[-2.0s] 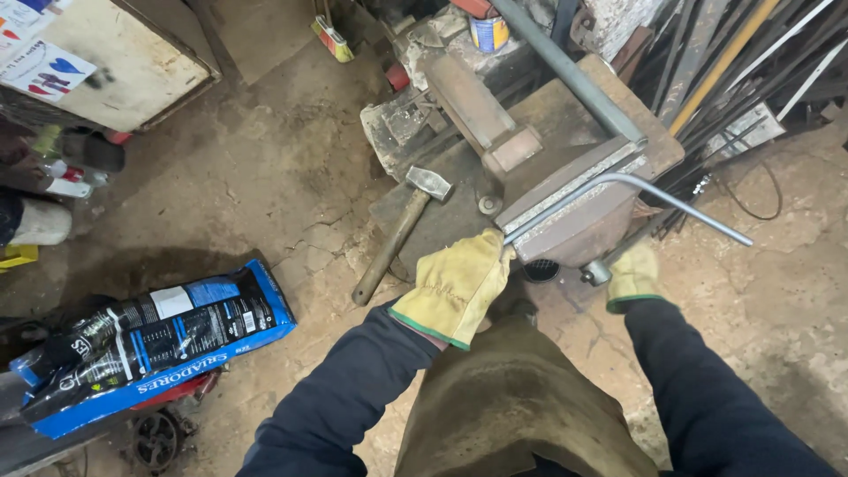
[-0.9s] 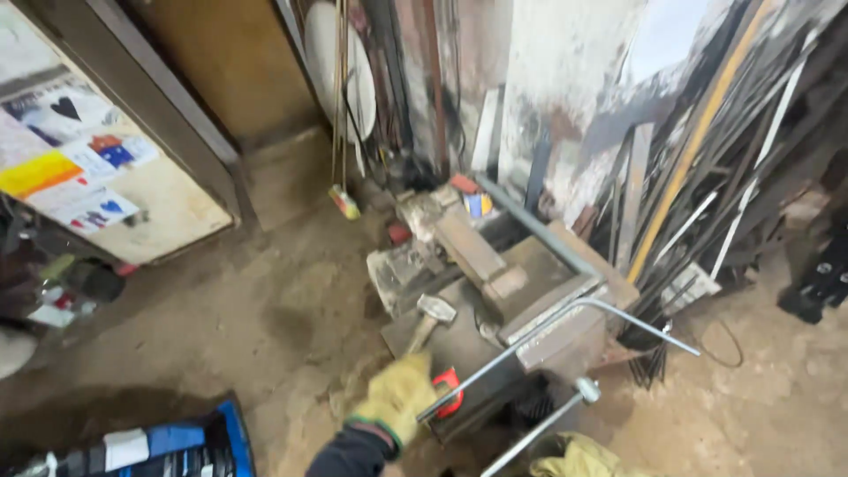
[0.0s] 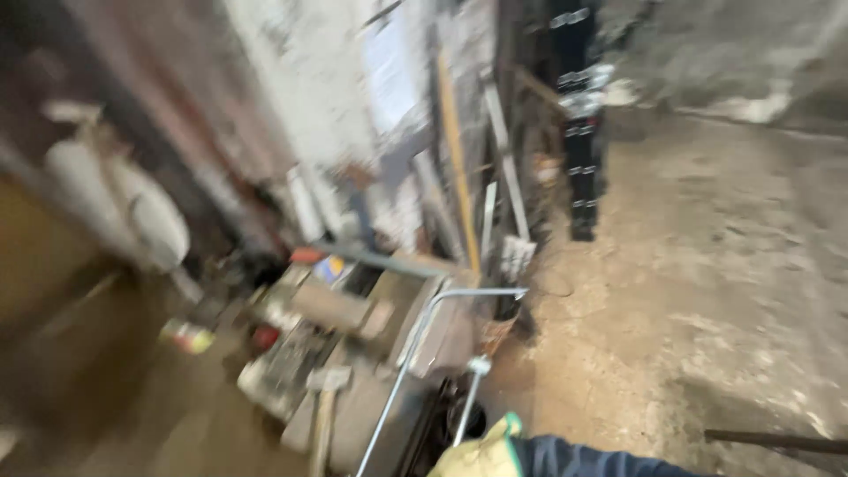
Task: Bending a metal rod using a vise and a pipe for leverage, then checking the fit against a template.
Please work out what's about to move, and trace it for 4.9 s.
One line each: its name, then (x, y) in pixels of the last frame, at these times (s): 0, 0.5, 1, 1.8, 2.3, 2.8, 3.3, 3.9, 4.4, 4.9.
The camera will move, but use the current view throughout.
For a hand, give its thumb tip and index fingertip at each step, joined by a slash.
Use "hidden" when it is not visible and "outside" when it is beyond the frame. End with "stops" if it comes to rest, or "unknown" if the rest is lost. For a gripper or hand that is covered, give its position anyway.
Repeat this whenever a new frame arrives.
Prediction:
red tape measure: outside outside outside outside (387, 415) (391, 393) stops
grey steel pipe: (382, 261) (382, 261) (382, 261) (382, 261) (382, 261) (382, 261) (382, 261) (501, 298) (630, 310) outside
steel vise handle: (468, 404) (464, 457) (475, 442) (474, 434) (482, 409) (484, 384) (486, 361) stops
right hand: outside/(435, 462) (436, 387)/(436, 405) (455, 397)/(458, 416) (451, 414)/(454, 427) outside (446, 467)/(456, 451) (472, 273)/(466, 269) (553, 336)/(564, 336) (624, 389)/(636, 400) outside

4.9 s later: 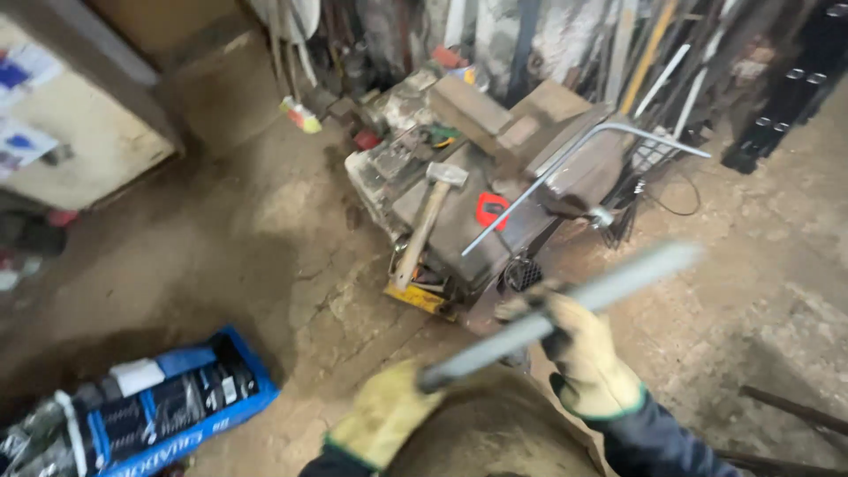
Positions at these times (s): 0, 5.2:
grey steel pipe: (556, 318) (622, 417)
right hand: (546, 308)/(525, 307) (621, 434)/(629, 435)

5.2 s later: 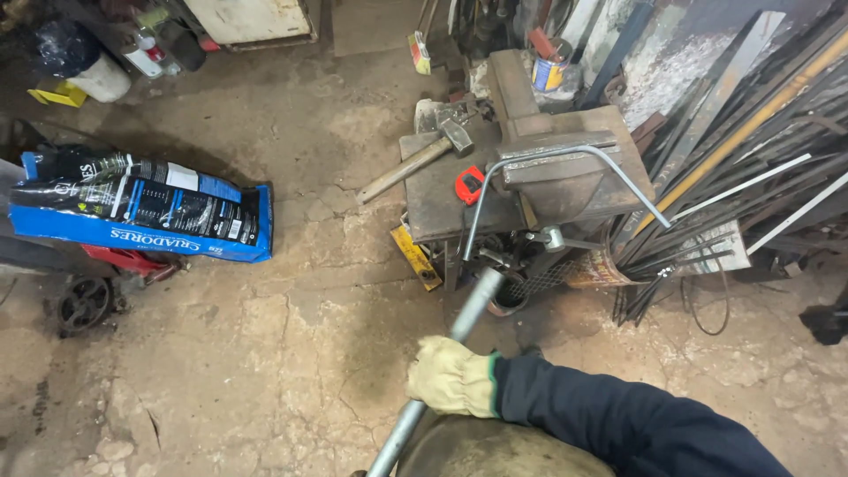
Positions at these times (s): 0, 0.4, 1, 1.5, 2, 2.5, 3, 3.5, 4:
bent metal rod: (546, 152) (546, 152) (546, 152) (546, 152) (546, 152) (546, 152) (557, 148) (562, 150) (629, 215)
grey steel pipe: (431, 382) (487, 369) (687, 190) (605, 95) stops
steel vise handle: (563, 241) (563, 241) (563, 241) (563, 241) (563, 241) (573, 243) (571, 210) (532, 230) (601, 209)
right hand: (419, 392)/(428, 399) (518, 395)/(526, 380) (673, 239)/(687, 227) (617, 122)/(631, 119) (666, 123)/(688, 127) (623, 241)/(612, 249) (624, 220)/(607, 222) (511, 272)/(510, 274) (639, 346)/(641, 346)

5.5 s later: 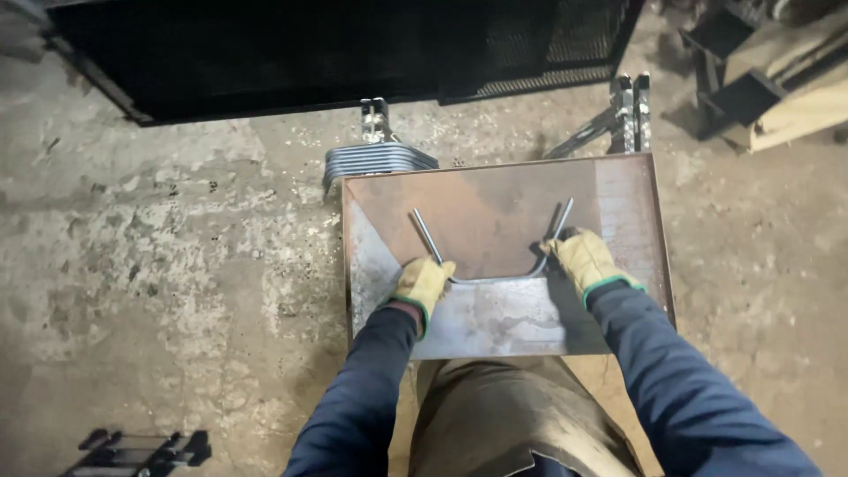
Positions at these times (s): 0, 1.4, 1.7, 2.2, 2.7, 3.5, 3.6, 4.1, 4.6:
bent metal rod: (496, 280) (491, 258) (491, 255) (491, 256) (488, 258) (489, 257) (490, 257) (547, 244) (552, 243)
left hand: (453, 265)/(444, 282) (446, 237)/(437, 258) (446, 236)/(438, 256) (445, 235)/(439, 256) (445, 236)/(438, 257) (445, 236)/(438, 257) (444, 237)/(433, 256) (500, 253)/(505, 261) (596, 315)/(565, 320)
right hand: (543, 243)/(557, 246) (530, 244)/(539, 255) (529, 238)/(537, 251) (531, 241)/(540, 255) (530, 246)/(542, 254) (543, 199)/(559, 209) (535, 204)/(560, 210) (607, 180)/(598, 190) (640, 168)/(619, 185)

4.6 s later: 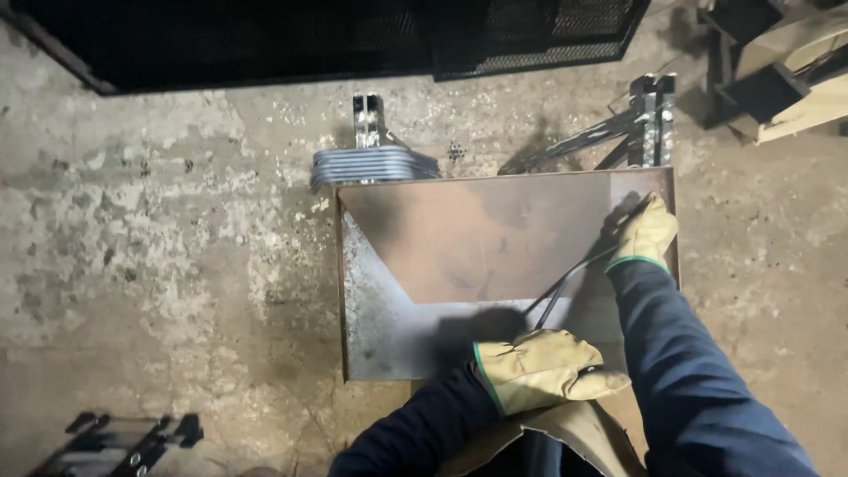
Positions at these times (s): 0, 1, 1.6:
bent metal rod: (562, 282) (489, 286) (490, 283)
left hand: (615, 388)/(577, 380) (448, 265)/(430, 285) (443, 265)/(425, 284)
right hand: (655, 187)/(631, 204) (535, 260)/(553, 260) (534, 259)/(545, 257)

